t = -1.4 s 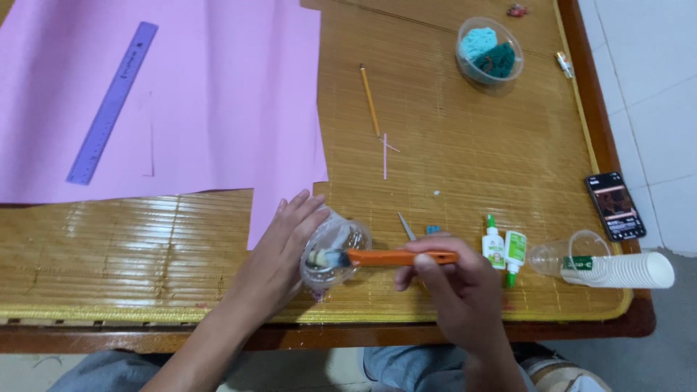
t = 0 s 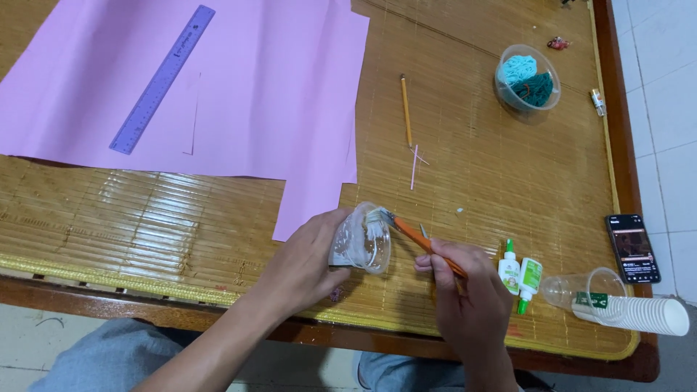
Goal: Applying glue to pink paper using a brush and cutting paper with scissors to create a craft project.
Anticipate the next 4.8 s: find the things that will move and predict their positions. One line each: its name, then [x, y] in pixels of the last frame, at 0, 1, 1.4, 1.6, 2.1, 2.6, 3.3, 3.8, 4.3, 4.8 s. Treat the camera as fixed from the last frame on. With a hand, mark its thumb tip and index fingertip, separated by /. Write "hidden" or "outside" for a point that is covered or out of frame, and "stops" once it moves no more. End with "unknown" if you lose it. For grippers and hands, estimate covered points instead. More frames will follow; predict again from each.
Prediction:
orange-handled paintbrush: [417, 237] [465, 220] [469, 225] [478, 226] [478, 217] [452, 240] [420, 237] [389, 254] [386, 254] [399, 249]
clear plastic cup of glue: [359, 240] [179, 140] [91, 168] outside [60, 190] stops
long pink paper strip: [325, 126] [325, 126] [325, 126] [325, 126] [325, 126] [337, 133] [334, 149] [331, 152] stops
left hand: [349, 274]/[351, 213] [217, 163]/[162, 134] [146, 174]/[52, 159] [63, 175]/outside [184, 241]/[158, 211] [302, 244]/[329, 213] [325, 236]/[327, 215] [326, 237]/[330, 207] stops
right hand: [441, 258]/[435, 248] [511, 240]/[503, 229] [511, 244]/[508, 235] [522, 247]/[520, 237] [519, 233]/[515, 224] [493, 256]/[488, 246] [458, 233]/[454, 230] [422, 244]/[416, 244] [418, 245]/[413, 243] [431, 240]/[426, 240]

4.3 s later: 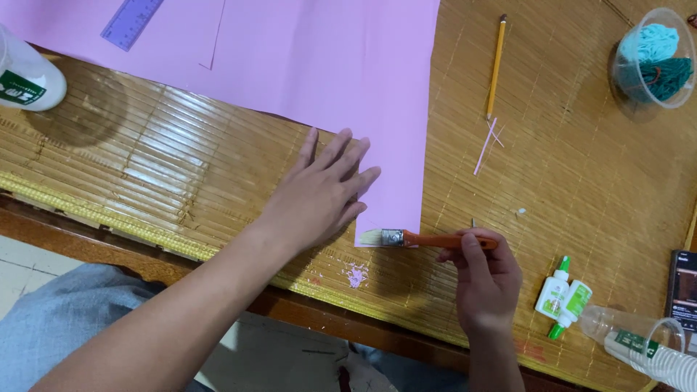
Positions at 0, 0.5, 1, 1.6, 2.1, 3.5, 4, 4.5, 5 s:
orange-handled paintbrush: [428, 240] [446, 238] [477, 242] [454, 220] [433, 236] [418, 232] [420, 294] [402, 237] [464, 262]
left hand: [365, 205]/[378, 170] [366, 205]/[378, 170] [365, 205]/[377, 171] [365, 205]/[373, 162] [364, 205]/[374, 160] [364, 204]/[373, 161] [361, 192]/[373, 160] [336, 191]/[372, 160] [344, 187]/[370, 162]
right hand: [471, 240]/[465, 236] [489, 239]/[483, 236] [522, 242]/[516, 241] [469, 259]/[471, 239] [440, 272]/[438, 253] [419, 267]/[413, 251] [430, 334]/[420, 312] [408, 276]/[397, 257] [499, 303]/[494, 282]

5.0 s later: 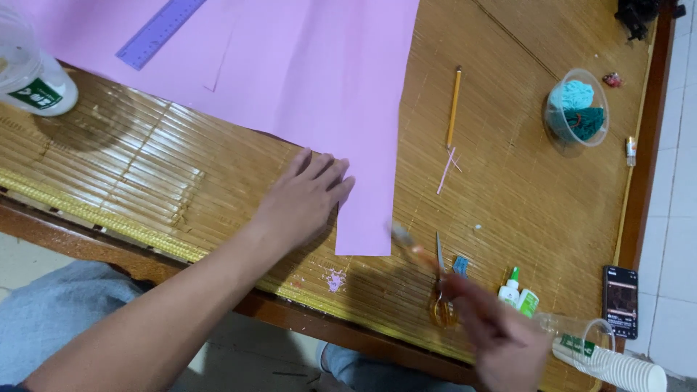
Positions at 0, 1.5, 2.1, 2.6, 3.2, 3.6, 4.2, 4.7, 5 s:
orange-handled paintbrush: [430, 262] [463, 247] [441, 240] [412, 226] [424, 229] [451, 247] [424, 255] [449, 237] [426, 260]
long pink paper strip: [371, 126] [297, 110] [298, 105] [301, 107] [296, 105] [295, 107] [293, 105] stops
left hand: [327, 199]/[350, 178] [303, 183]/[332, 163] [316, 176]/[332, 157] [320, 176]/[332, 154] [319, 177]/[331, 155] [319, 179]/[331, 156] [329, 187]/[344, 162] stops
right hand: [459, 296]/[455, 279] [489, 258]/[487, 253] [460, 250]/[460, 244] [432, 243]/[429, 235] [447, 244]/[443, 236] [475, 256]/[474, 251] [427, 287]/[423, 269] [451, 260]/[445, 243] [427, 290]/[422, 272]

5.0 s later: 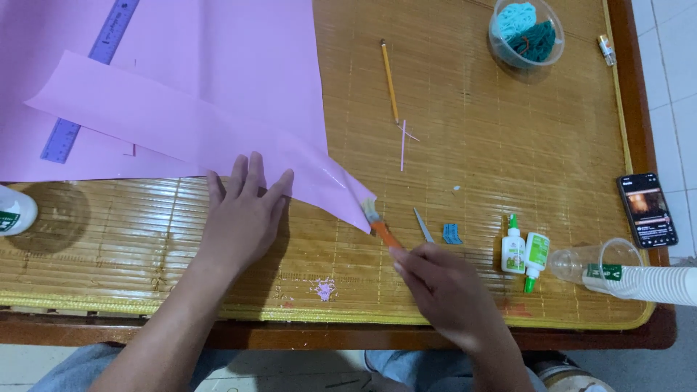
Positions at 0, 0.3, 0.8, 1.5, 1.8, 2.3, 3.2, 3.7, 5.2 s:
orange-handled paintbrush: [390, 240] [411, 229] [406, 208] [389, 217] [359, 215] [348, 215] [410, 227] [457, 195] [432, 205]
long pink paper strip: [212, 136] [212, 136] [214, 137] [214, 139] [213, 139] [221, 136] [213, 136] [218, 137] [227, 135]
left hand: [282, 199]/[289, 172] [282, 199]/[289, 173] [266, 204]/[286, 176] [266, 210]/[291, 182] [265, 211]/[290, 180] [261, 207]/[291, 183] [267, 204]/[292, 181] [271, 206]/[296, 184] [277, 208]/[297, 193]
right hand: [399, 268]/[390, 252] [431, 263]/[423, 247] [435, 225]/[436, 212] [413, 224]/[412, 217] [386, 226]/[384, 215] [374, 227]/[372, 219] [438, 227]/[434, 219] [499, 206]/[495, 197] [475, 195]/[463, 194]

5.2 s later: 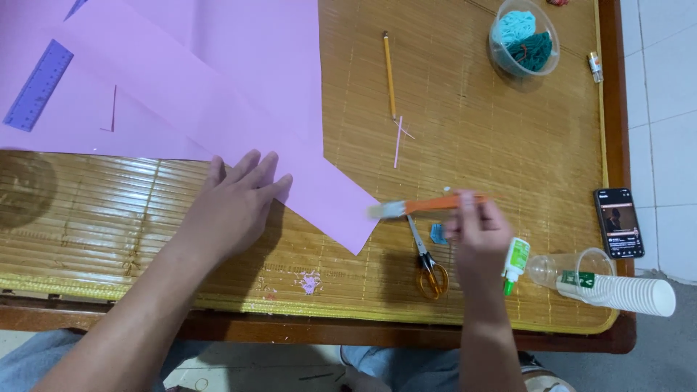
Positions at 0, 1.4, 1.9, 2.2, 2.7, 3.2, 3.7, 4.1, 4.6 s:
orange-handled paintbrush: [425, 205] [416, 203] [401, 204] [384, 215] [398, 216] [381, 215] [400, 231] [391, 208] [388, 199]
right hand: [468, 198]/[457, 196] [449, 200]/[442, 206] [434, 205]/[430, 200] [418, 208]/[415, 207] [434, 211]/[429, 210] [415, 212]/[412, 208] [430, 222]/[426, 219] [422, 207]/[421, 204] [420, 204]/[419, 199]

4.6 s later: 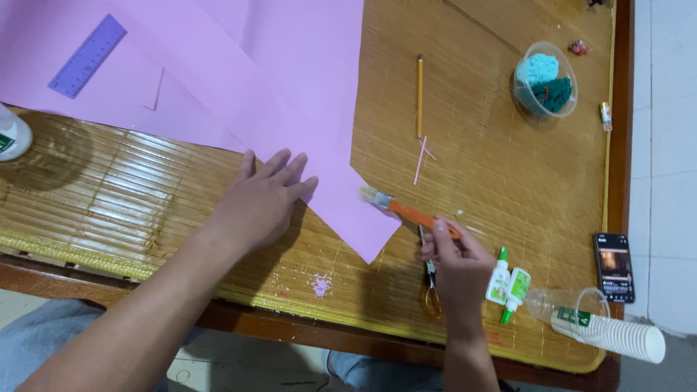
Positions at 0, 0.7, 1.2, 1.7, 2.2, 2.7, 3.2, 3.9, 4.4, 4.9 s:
orange-handled paintbrush: [408, 213] [391, 215] [386, 217] [380, 217] [389, 219] [423, 228] [444, 248] [442, 232] [442, 228] [401, 205]
left hand: [284, 204]/[308, 193] [280, 203]/[307, 192] [272, 207]/[315, 181] [273, 206]/[315, 181] [275, 206]/[315, 180] [277, 206]/[310, 188] stops
right hand: [440, 223]/[438, 218] [422, 228]/[418, 220] [419, 232]/[412, 222] [415, 231]/[405, 222] [423, 229]/[413, 230] [457, 232]/[453, 228] [484, 242]/[480, 239] [476, 237]/[472, 233] [476, 236]/[471, 231] [432, 221]/[429, 216]

